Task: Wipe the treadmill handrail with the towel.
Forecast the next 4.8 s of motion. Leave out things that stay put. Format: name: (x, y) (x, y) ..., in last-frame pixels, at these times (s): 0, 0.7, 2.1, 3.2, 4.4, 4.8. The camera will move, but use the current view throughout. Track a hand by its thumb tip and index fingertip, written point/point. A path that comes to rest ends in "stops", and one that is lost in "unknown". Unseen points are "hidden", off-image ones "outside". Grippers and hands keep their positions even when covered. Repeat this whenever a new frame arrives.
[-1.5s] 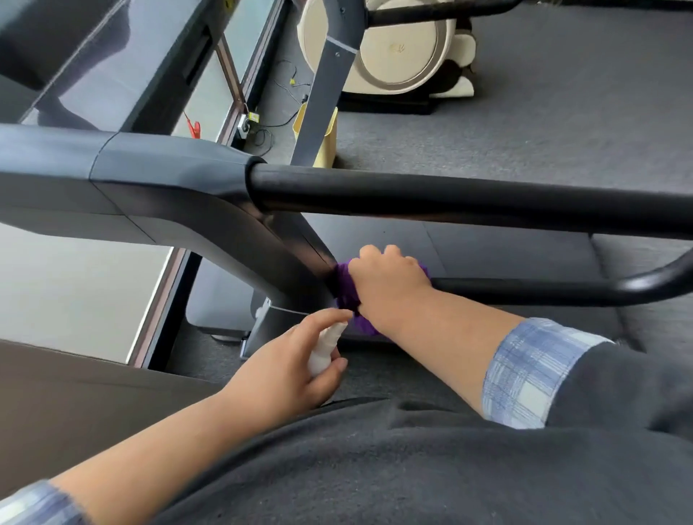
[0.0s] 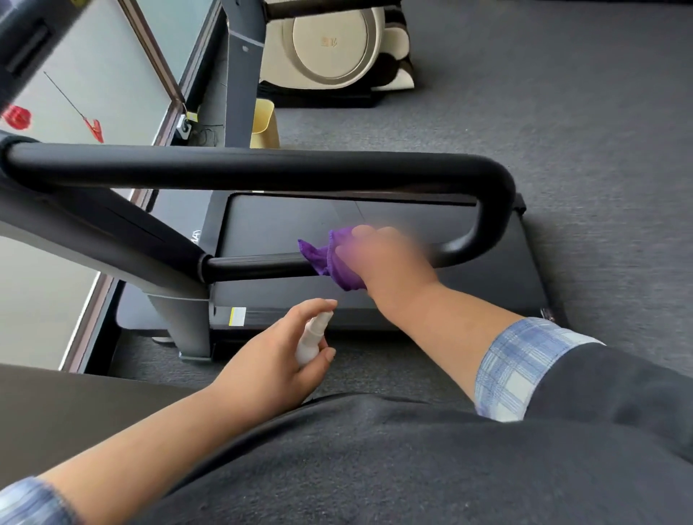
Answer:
purple towel: (338, 258) (398, 225) (259, 270) (207, 268) (383, 303) (408, 155)
small white spray bottle: (310, 342) (354, 378) (192, 337) (166, 312) (331, 316) (314, 339)
left hand: (333, 354)/(340, 304) (379, 382)/(382, 334) (216, 345)/(220, 297) (188, 321)/(194, 275) (358, 319)/(343, 267) (341, 333)/(317, 286)
right hand: (372, 283)/(342, 244) (425, 234)/(416, 228) (251, 299)/(255, 249) (201, 290)/(209, 263) (379, 312)/(366, 249) (400, 136)/(447, 20)

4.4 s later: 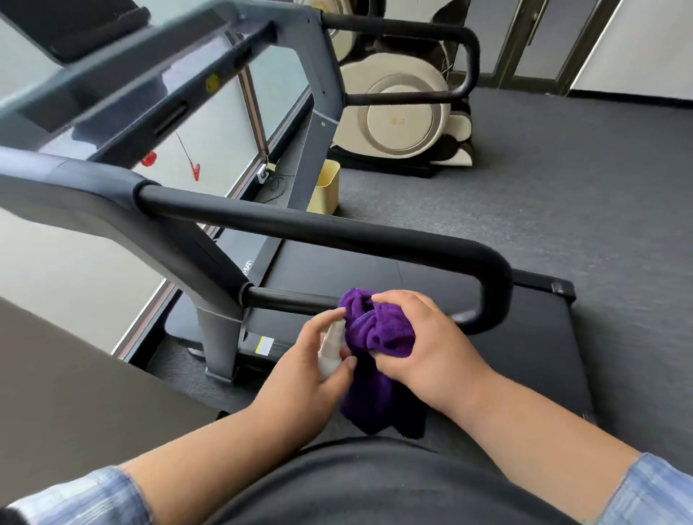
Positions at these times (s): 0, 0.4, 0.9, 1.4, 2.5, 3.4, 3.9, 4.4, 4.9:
purple towel: (377, 352) (398, 237) (377, 256) (265, 228) (262, 222) (481, 270) (475, 302) (453, 358) (443, 329)
small white spray bottle: (330, 353) (309, 367) (308, 355) (236, 329) (248, 326) (386, 395) (398, 414) (409, 404) (355, 393)
left hand: (353, 361)/(348, 313) (334, 369)/(321, 323) (335, 361)/(323, 310) (264, 333)/(253, 287) (273, 342)/(274, 290) (405, 410)/(418, 357) (413, 426)/(437, 373) (428, 420)/(449, 366) (377, 406)/(383, 352)
right hand: (373, 360)/(370, 302) (393, 223)/(435, 153) (364, 272)/(389, 203) (268, 247)/(272, 188) (268, 247)/(269, 191) (460, 285)/(511, 245) (462, 311)/(508, 286) (454, 346)/(475, 340) (431, 325)/(466, 299)

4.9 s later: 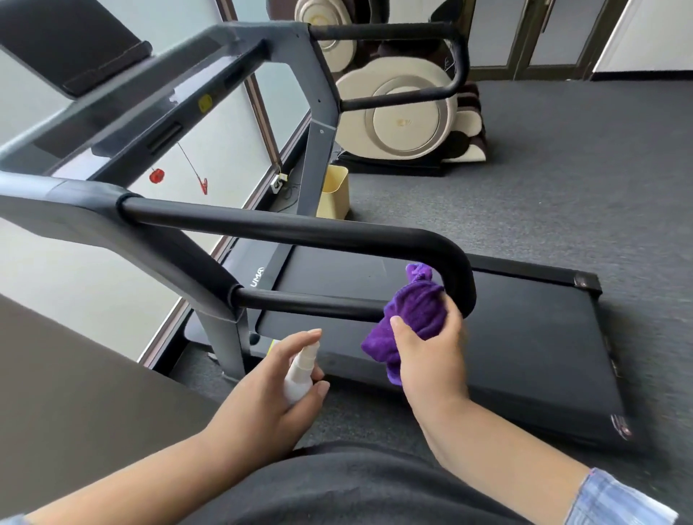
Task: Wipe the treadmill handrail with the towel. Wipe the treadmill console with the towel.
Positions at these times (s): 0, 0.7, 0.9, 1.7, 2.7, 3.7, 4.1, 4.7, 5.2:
purple towel: (407, 319) (336, 294) (286, 297) (329, 341) outside (474, 152) (463, 93) outside (298, 4)
small white spray bottle: (299, 378) (171, 340) (146, 328) (250, 325) (652, 361) (457, 152) (431, 122) (396, 10) (270, 35)
left hand: (324, 392)/(324, 339) (195, 353)/(192, 305) (169, 341)/(167, 297) (271, 349)/(268, 299) outside (464, 132)/(444, 114) (426, 117)/(414, 90) (396, 12)/outside (275, 36)/(251, 12)
right hand: (393, 316)/(431, 289) (321, 310)/(309, 281) (272, 309)/(264, 282) (317, 355)/(354, 305) outside (472, 162)/(472, 127) (460, 92)/(456, 76) outside outside

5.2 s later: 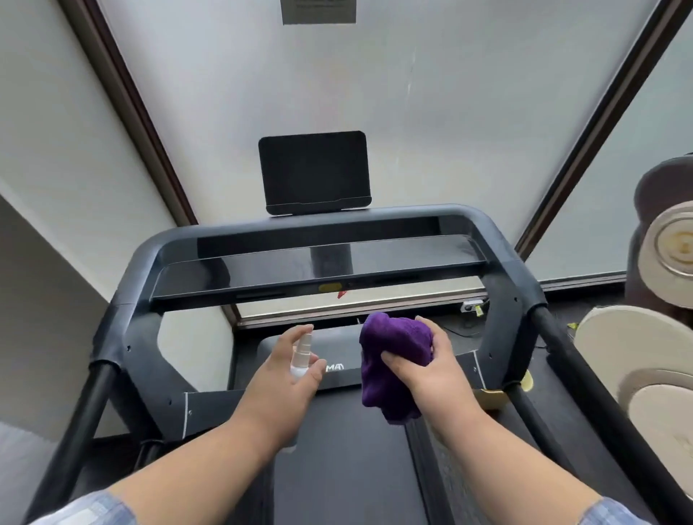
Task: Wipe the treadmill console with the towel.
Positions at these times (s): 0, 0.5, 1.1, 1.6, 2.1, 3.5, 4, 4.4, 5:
purple towel: (392, 359) (407, 237) (383, 233) (353, 249) (301, 257) (187, 268) (206, 275) (172, 279) (168, 280)
small white spray bottle: (299, 368) (343, 265) (345, 242) (307, 253) (256, 272) (164, 304) (158, 305) (148, 311) (141, 311)
left hand: (322, 364)/(315, 330) (360, 264)/(353, 242) (358, 238)/(348, 220) (318, 246)/(307, 228) (269, 262)/(254, 246) (182, 296)/(167, 277) (175, 296)/(158, 278) (166, 301)/(149, 283) (161, 302)/(142, 282)
right hand: (383, 355)/(414, 314) (403, 241)/(417, 210) (382, 242)/(377, 238) (351, 275)/(338, 252) (302, 278)/(297, 258) (174, 296)/(177, 269) (202, 302)/(199, 273) (170, 308)/(165, 282) (172, 306)/(162, 287)

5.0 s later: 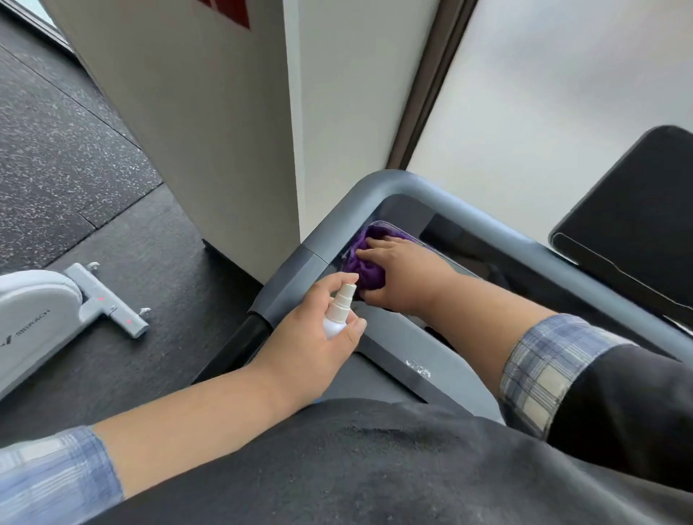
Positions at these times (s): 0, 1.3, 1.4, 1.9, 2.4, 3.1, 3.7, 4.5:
purple towel: (371, 251) outside outside outside outside outside outside (514, 317)
small white spray bottle: (335, 320) (678, 476) outside outside outside outside outside (490, 384)
left hand: (361, 320)/(360, 281) outside outside outside outside outside outside (514, 396)/(529, 351)
right hand: (358, 294)/(358, 249) outside outside outside outside outside (689, 481)/outside (472, 340)/(492, 306)

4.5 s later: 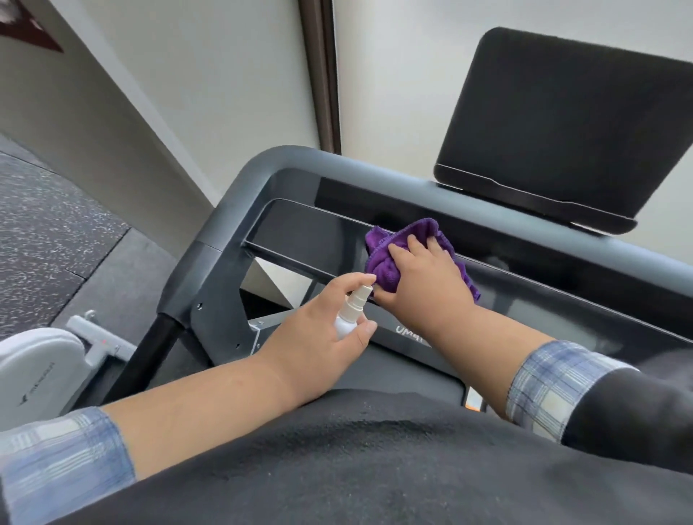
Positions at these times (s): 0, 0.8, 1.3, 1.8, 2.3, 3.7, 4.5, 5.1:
purple towel: (409, 255) (280, 221) (394, 252) (511, 290) (682, 355) (629, 434) (652, 457) (571, 415)
small white spray bottle: (346, 319) (222, 315) (334, 313) (445, 355) (577, 411) (617, 362) (565, 315) (441, 282)
left hand: (372, 324)/(377, 280) (248, 318)/(246, 275) (356, 323)/(371, 282) (466, 379)/(491, 336) (586, 430)/(643, 404) (627, 368)/(674, 328) (564, 327)/(582, 298) (446, 287)/(454, 250)
right hand: (370, 287)/(393, 251) (254, 257)/(274, 220) (369, 278)/(397, 248) (483, 310)/(504, 289) (649, 370)/(666, 350) (624, 462)/(621, 411) (663, 487)/(628, 432) (566, 439)/(559, 386)

